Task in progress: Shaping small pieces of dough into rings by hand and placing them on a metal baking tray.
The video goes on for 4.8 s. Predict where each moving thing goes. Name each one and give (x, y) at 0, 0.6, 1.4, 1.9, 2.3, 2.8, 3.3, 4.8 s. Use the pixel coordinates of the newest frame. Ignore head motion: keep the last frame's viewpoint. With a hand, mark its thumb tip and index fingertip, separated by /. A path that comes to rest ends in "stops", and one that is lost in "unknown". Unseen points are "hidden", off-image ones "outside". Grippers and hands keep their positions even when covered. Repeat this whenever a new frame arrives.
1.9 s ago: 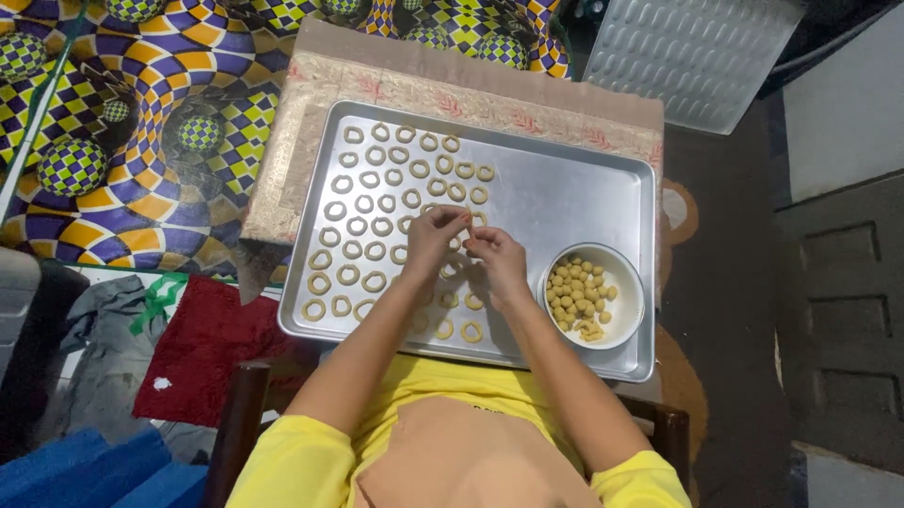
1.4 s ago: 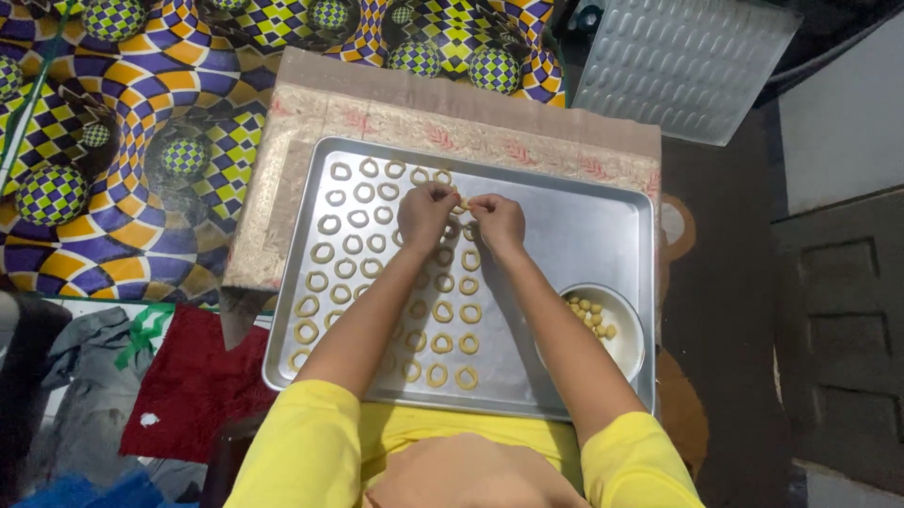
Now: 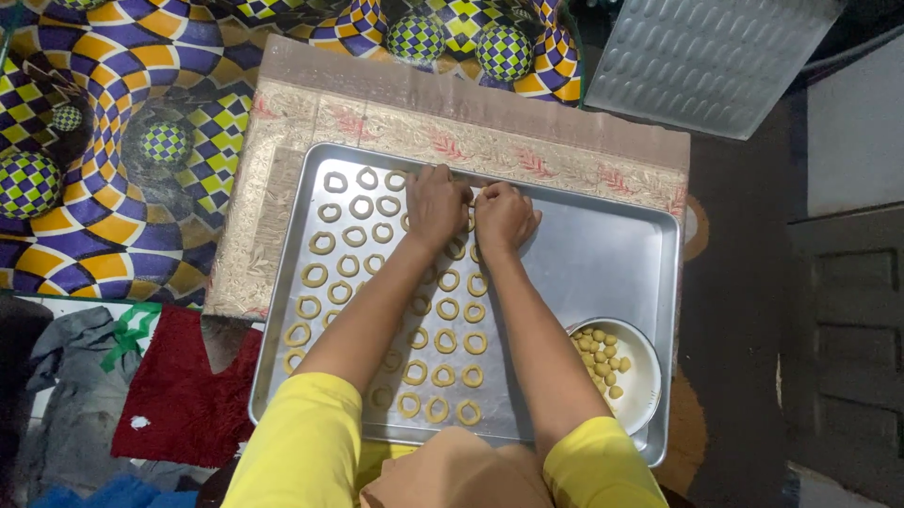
left hand: (463, 202)/(466, 199) (457, 199)/(458, 194) (461, 195)/(458, 194) (460, 196)/(457, 192) (463, 191)/(458, 187) (464, 191)/(456, 187) (458, 182)/(454, 180) (447, 190)/(450, 179)
right hand: (483, 198)/(489, 197) (482, 200)/(478, 194) (475, 192)/(469, 193) (473, 197)/(474, 191) (475, 195)/(481, 190) (479, 197)/(477, 189) (488, 196)/(480, 189) (533, 216)/(533, 211)

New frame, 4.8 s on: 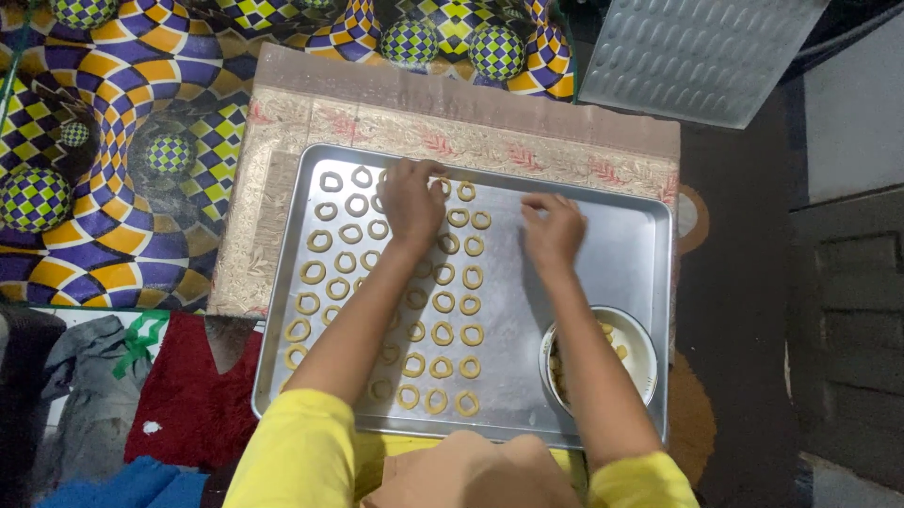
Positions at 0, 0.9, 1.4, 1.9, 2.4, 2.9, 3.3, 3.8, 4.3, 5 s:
small yellow dough piece: hidden hidden (605, 376) (555, 385) (502, 394) (496, 392) (492, 389) (496, 390) (492, 393) (487, 398)
left hand: (439, 185)/(441, 174) (497, 342)/(507, 329) (479, 332)/(519, 320) (472, 327)/(528, 306) (438, 333)/(508, 315) (423, 332)/(493, 314) (437, 329)/(510, 309) (423, 336)/(509, 319) (432, 324)/(509, 323) (437, 327)/(513, 327)
right hand: (525, 207)/(525, 202) (569, 348)/(578, 338) (582, 365)/(593, 361) (559, 381)/(569, 379) (483, 444)/(499, 383) (459, 472)/(476, 389) (474, 464)/(490, 382) (487, 411)/(497, 358) outside/(454, 429) (475, 470)/(486, 383)

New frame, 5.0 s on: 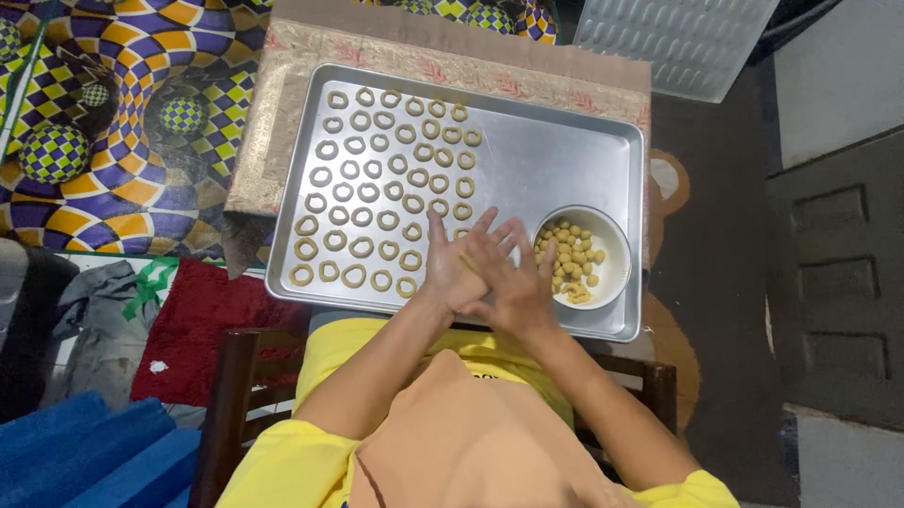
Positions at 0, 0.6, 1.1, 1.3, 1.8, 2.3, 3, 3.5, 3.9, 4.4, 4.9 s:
small yellow dough piece: (470, 264) hidden hidden hidden hidden hidden hidden (464, 234) (466, 223) (470, 188) (479, 147)
left hand: (426, 209)/(494, 208) (415, 188)/(489, 189) (398, 181)/(472, 181) (399, 177)/(474, 176) (401, 179)/(473, 173) (404, 181)/(478, 177) (404, 184)/(478, 180) (407, 189)/(484, 180) (455, 191)/(495, 197) (472, 182)/(483, 180) (477, 137)/(473, 129)
right hand: (460, 318)/(469, 242) (448, 332)/(448, 243) (441, 312)/(442, 225) (438, 320)/(435, 231) (435, 322)/(438, 230) (439, 311)/(444, 223) (441, 299)/(444, 216) (471, 257)/(472, 195) (466, 213)/(469, 208) (459, 222)/(463, 204) (484, 157)/(491, 150)

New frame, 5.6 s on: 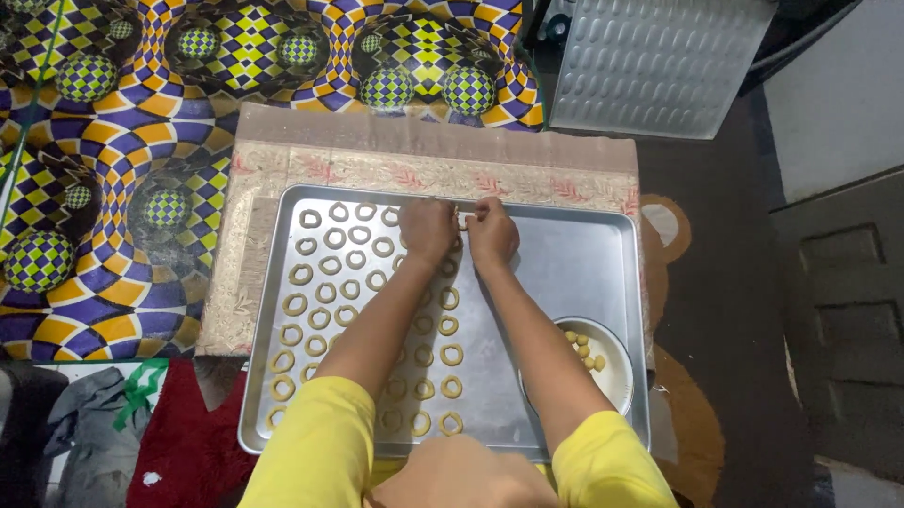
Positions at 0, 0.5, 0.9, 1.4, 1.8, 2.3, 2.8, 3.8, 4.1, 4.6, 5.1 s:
small yellow dough piece: hidden hidden hidden hidden hidden hidden hidden (545, 381) (500, 394) hidden hidden
left hand: (452, 216)/(449, 214) (450, 215)/(445, 216) (452, 213)/(445, 218) (445, 213)/(448, 210) (447, 224)/(446, 222) (423, 218)/(422, 206) (392, 351)/(385, 332) (451, 410)/(460, 392) (432, 370)/(476, 349) (394, 357)/(449, 331) (392, 355)/(458, 335)
right hand: (470, 221)/(478, 210) (469, 223)/(472, 218) (466, 219)/(468, 215) (471, 216)/(472, 212) (467, 228)/(467, 225) (500, 236)/(496, 228) (566, 366)/(565, 357) (543, 382)/(551, 377) (504, 397)/(498, 386) outside/(434, 437) outside/(438, 427)

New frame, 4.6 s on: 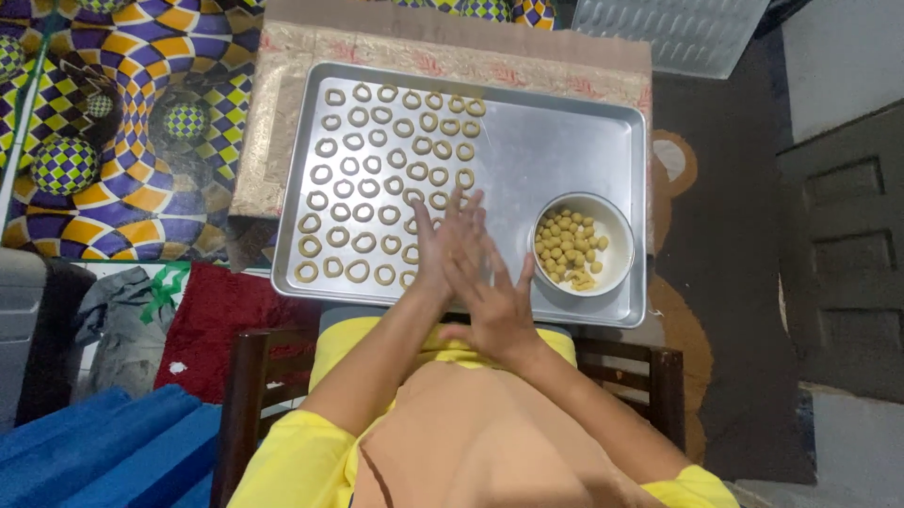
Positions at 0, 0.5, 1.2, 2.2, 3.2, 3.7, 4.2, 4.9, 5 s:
small yellow dough piece: hidden hidden (465, 251) (416, 234) (451, 241) (467, 244) (465, 245) (463, 246) hidden
left hand: (409, 201)/(460, 183) (408, 200)/(469, 183) (410, 207)/(479, 192) (364, 187)/(423, 170) (405, 197)/(472, 179) (415, 194)/(487, 180) (413, 198)/(480, 188) (406, 201)/(474, 192) (403, 196)/(471, 187)
right hand: (435, 338)/(446, 260) (442, 338)/(449, 258) (451, 291)/(468, 223) (446, 304)/(454, 307) (445, 331)/(443, 253) (448, 294)/(465, 221) (452, 307)/(460, 232) (445, 293)/(457, 219) (439, 323)/(438, 246)

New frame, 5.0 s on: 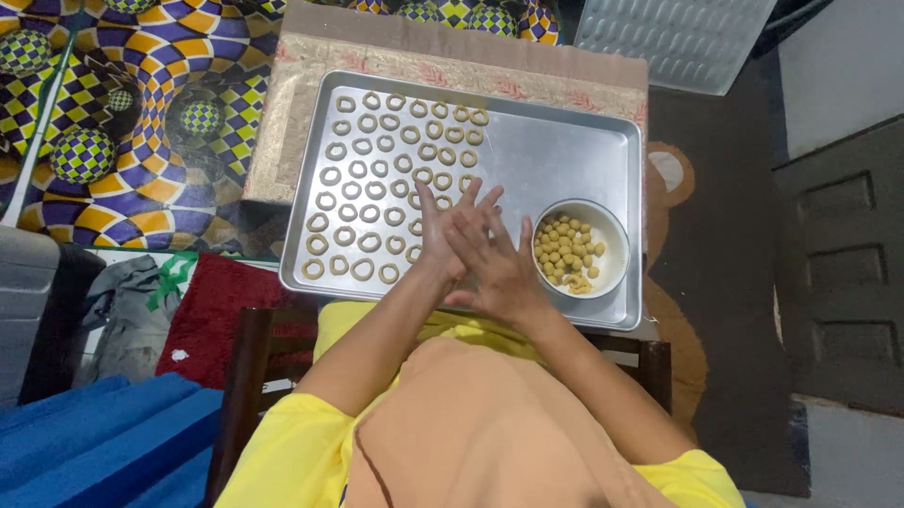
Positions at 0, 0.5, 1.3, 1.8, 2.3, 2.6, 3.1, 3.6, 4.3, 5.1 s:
small yellow dough piece: hidden hidden hidden (479, 230) (479, 224) (482, 225) (499, 233) (490, 293) stops
left hand: (412, 184)/(478, 178) (414, 182)/(479, 179) (422, 180)/(488, 175) (429, 182)/(494, 179) (431, 184)/(496, 179) (435, 183)/(499, 178) (505, 215)/(507, 216) (483, 283)/(483, 281) (480, 279)/(474, 276) (475, 263)/(474, 265)
right hand: (442, 306)/(444, 232) (446, 298)/(448, 225) (455, 294)/(460, 218) (458, 283)/(472, 208) (464, 272)/(478, 204) (491, 235)/(500, 196) (499, 236)/(500, 232) (491, 304)/(489, 295) (494, 284)/(507, 286) (516, 270)/(514, 263)

